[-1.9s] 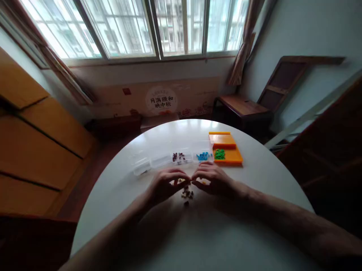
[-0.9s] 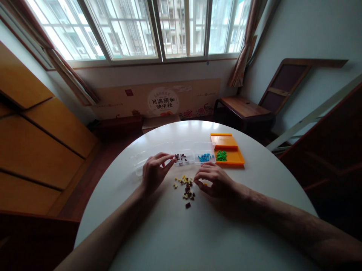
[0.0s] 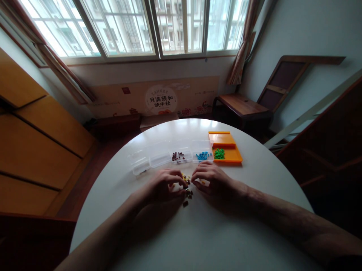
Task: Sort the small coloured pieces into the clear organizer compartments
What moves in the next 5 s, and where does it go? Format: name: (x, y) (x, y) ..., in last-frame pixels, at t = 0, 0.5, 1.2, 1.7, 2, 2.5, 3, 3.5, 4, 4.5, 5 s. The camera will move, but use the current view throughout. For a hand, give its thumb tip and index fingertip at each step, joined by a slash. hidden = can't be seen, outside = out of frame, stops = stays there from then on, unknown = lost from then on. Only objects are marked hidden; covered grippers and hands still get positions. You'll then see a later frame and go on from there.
small brown piece: hidden hidden (190, 188) (190, 181) (190, 180) (186, 170) hidden hidden hidden hidden hidden
left hand: (184, 192)/(187, 189) (185, 189)/(189, 188) (187, 192)/(191, 189) (189, 183)/(189, 183) (189, 183)/(189, 181) (184, 173)/(184, 171) (172, 160)/(171, 159) (183, 186)/(185, 185) (183, 185)/(186, 184) stops

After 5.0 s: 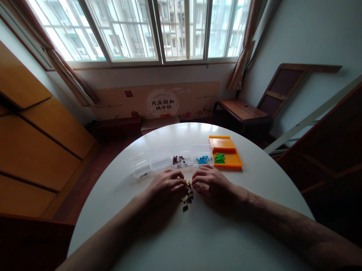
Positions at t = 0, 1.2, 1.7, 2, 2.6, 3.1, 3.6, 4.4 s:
small brown piece: hidden hidden (191, 184) (191, 184) (186, 175) (174, 162) hidden hidden
left hand: (184, 186)/(185, 186) (185, 184)/(185, 183) (186, 185)/(187, 185) (190, 185)/(190, 185) (184, 175)/(185, 176) (174, 162)/(173, 162) (178, 170)/(179, 171) (188, 184)/(188, 185)

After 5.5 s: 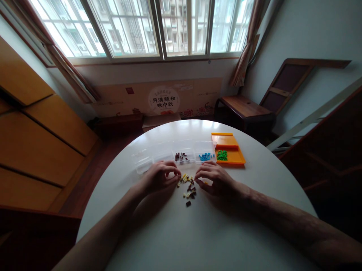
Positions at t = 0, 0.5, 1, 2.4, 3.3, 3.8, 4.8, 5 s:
small brown piece: hidden hidden hidden (194, 179) (191, 177) (178, 157) hidden hidden
small brown piece: hidden hidden hidden hidden hidden hidden (190, 174) (181, 162)
left hand: (179, 177)/(182, 178) (182, 179)/(181, 181) (181, 179)/(181, 181) (196, 185)/(194, 181) (191, 178)/(190, 177) (177, 158)/(178, 157) (188, 175)/(189, 175) (179, 162)/(180, 162)
right hand: (197, 181)/(196, 183) (197, 182)/(196, 184) (198, 182)/(195, 183) (197, 180)/(198, 180) (199, 182)/(195, 179) (196, 189)/(194, 189) (197, 182)/(196, 179) (195, 188)/(192, 187)

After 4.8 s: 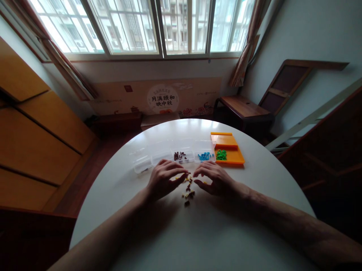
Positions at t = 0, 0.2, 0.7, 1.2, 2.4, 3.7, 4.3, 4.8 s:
small brown piece: (188, 173) (180, 161) hidden hidden hidden hidden hidden hidden
left hand: (187, 175)/(188, 174) (178, 162)/(179, 162) (177, 161)/(178, 161) (193, 182)/(191, 181) (185, 170)/(184, 170) (175, 159)/(176, 159) (184, 169)/(184, 170) (186, 173)/(185, 174)
right hand: (196, 181)/(195, 179) (194, 188)/(191, 187) (194, 187)/(192, 188) (196, 181)/(195, 181) (195, 179)/(194, 181) (194, 184)/(192, 184) (194, 184)/(193, 186) (195, 180)/(194, 181)

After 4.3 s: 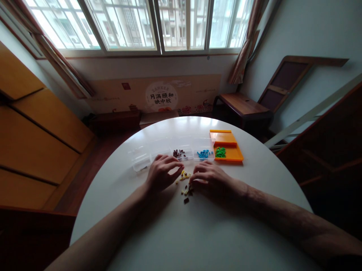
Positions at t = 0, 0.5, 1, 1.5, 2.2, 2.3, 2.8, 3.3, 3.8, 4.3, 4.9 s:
left hand: (183, 167)/(183, 168) (185, 171)/(184, 171) (187, 179)/(187, 177) (187, 177)/(187, 175) (187, 176)/(186, 177) (186, 176)/(187, 176) (187, 176)/(188, 175) (187, 176)/(188, 176) (186, 175)/(189, 175) (187, 177)/(188, 177) (190, 178)/(191, 177)
right hand: (193, 182)/(192, 183) (194, 178)/(193, 178) (193, 179)/(196, 177) (194, 175)/(195, 175) (195, 174)/(196, 175) (195, 173)/(196, 175) (195, 174)/(196, 176) (196, 179)/(197, 181) (194, 177)/(194, 178) (193, 178)/(194, 179) (194, 175)/(195, 176)

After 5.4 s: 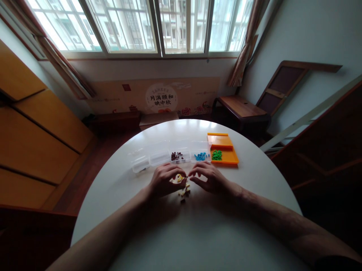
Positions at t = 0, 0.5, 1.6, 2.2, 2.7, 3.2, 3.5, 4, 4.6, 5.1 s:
small brown piece: (187, 178) (173, 156) hidden hidden hidden hidden hidden hidden hidden hidden
small brown piece: hidden hidden hidden (179, 177) (174, 157) hidden hidden hidden hidden hidden
small brown piece: hidden hidden hidden hidden (188, 183) (188, 176) (189, 177) (188, 178) hidden hidden
left hand: (186, 179)/(184, 178) (173, 157)/(171, 158) (177, 179)/(180, 179) (178, 178)/(178, 179) (173, 159)/(174, 159) (181, 171)/(181, 168) (187, 179)/(186, 177) (185, 179)/(186, 177) (174, 166)/(174, 166) (182, 191)/(183, 190)
right hand: (191, 179)/(190, 178) (190, 181)/(191, 179) (191, 195)/(185, 192) (189, 194)/(187, 194) (190, 186)/(189, 187) (191, 177)/(191, 177) (191, 178)/(191, 177) (190, 179)/(191, 179) (190, 184)/(190, 185) (191, 193)/(190, 190)

